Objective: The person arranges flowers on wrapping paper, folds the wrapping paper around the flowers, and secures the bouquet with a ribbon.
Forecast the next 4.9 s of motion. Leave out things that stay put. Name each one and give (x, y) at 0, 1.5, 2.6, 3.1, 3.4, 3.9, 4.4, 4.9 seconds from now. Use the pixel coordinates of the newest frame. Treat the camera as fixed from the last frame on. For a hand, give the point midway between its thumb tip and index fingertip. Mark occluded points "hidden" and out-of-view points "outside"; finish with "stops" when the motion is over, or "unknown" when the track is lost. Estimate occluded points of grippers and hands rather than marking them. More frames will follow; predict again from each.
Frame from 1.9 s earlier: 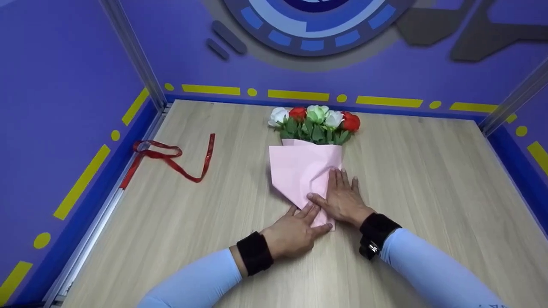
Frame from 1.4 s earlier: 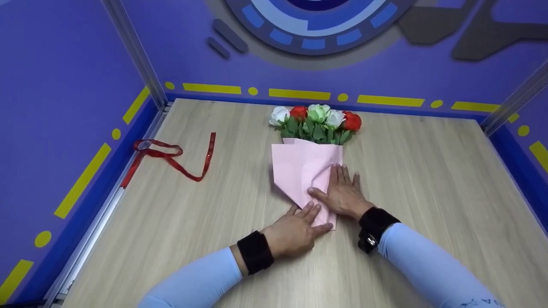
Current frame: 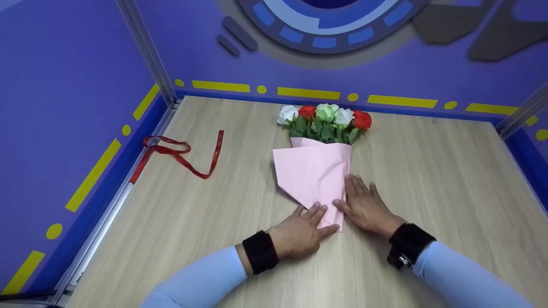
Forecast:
left hand: (331, 235) (333, 237) (331, 239) (333, 238) (333, 238) (325, 227) (317, 225) (301, 217)
right hand: (345, 191) (344, 197) (341, 173) (344, 158) (345, 153) (339, 182) (320, 228) unknown

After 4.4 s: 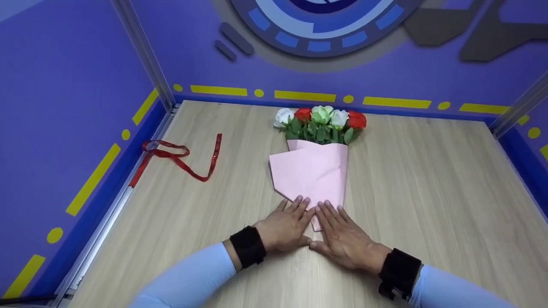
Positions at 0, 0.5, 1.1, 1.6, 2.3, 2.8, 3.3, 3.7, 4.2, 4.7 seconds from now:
rose bouquet wrapped in pink paper: (317, 163) (317, 164) (317, 165) (318, 164) (317, 164) (321, 164) (348, 163) (379, 162) (408, 163) (409, 163)
left hand: (315, 225) (298, 218) (281, 208) (281, 205) (286, 212) (290, 214) (297, 212) unknown

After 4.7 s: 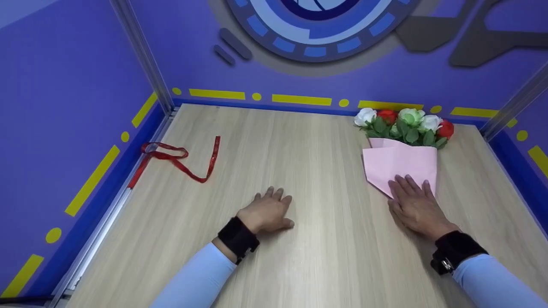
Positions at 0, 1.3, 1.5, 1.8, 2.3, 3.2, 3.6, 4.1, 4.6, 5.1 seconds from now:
red ribbon: (175, 161) (175, 161) (175, 161) (175, 160) (175, 162) (205, 175) (232, 195) (282, 210) (313, 214) (327, 217)
left hand: (294, 212) (239, 179) (226, 174) (216, 173) (237, 190) (313, 205) (303, 213) (279, 213) (255, 211) (220, 207)
right hand: (392, 193) (369, 189) (362, 193) (355, 195) (344, 197) (311, 205) (341, 213) (391, 225) (433, 229) (466, 235)

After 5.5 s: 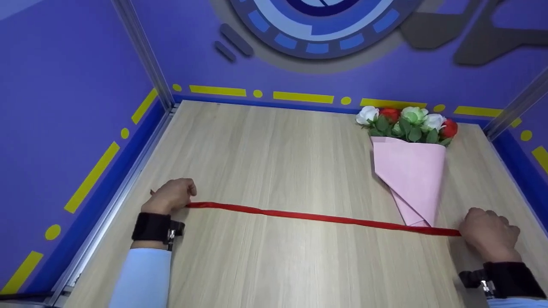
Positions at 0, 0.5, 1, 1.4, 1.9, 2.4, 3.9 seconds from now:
rose bouquet wrapped in pink paper: (409, 163) (409, 163) (409, 163) (407, 163) (404, 163) (398, 158) (346, 155)
left hand: (198, 200) (273, 213) (278, 215) (278, 215) (278, 214) (278, 214) (309, 171)

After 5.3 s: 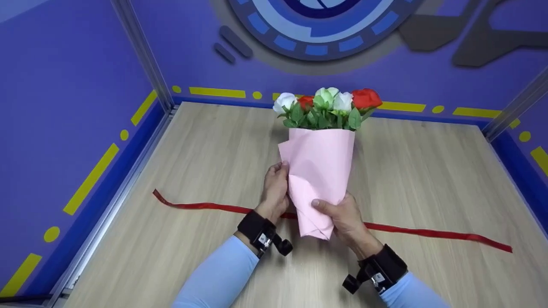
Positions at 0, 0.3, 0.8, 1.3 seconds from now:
left hand: (291, 165) (286, 167) (298, 167) (313, 179)

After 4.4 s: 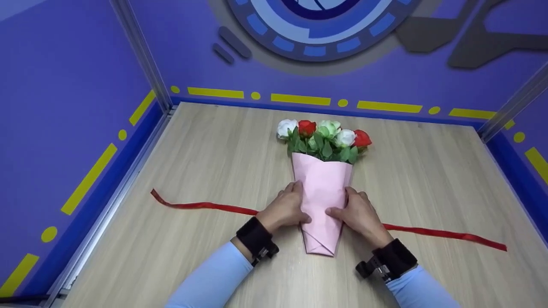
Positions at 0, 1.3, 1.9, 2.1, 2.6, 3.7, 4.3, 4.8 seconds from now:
red ribbon: (327, 221) (328, 220) (328, 218) (328, 218) (328, 218) (334, 190) (333, 189) (333, 195)
left hand: (307, 202) (243, 210) (269, 183) (278, 178) (307, 172) (348, 199) (336, 192) (332, 183)
right hand: (340, 202) (390, 230) (379, 203) (376, 196) (375, 181) (333, 165) (330, 186) (340, 197)

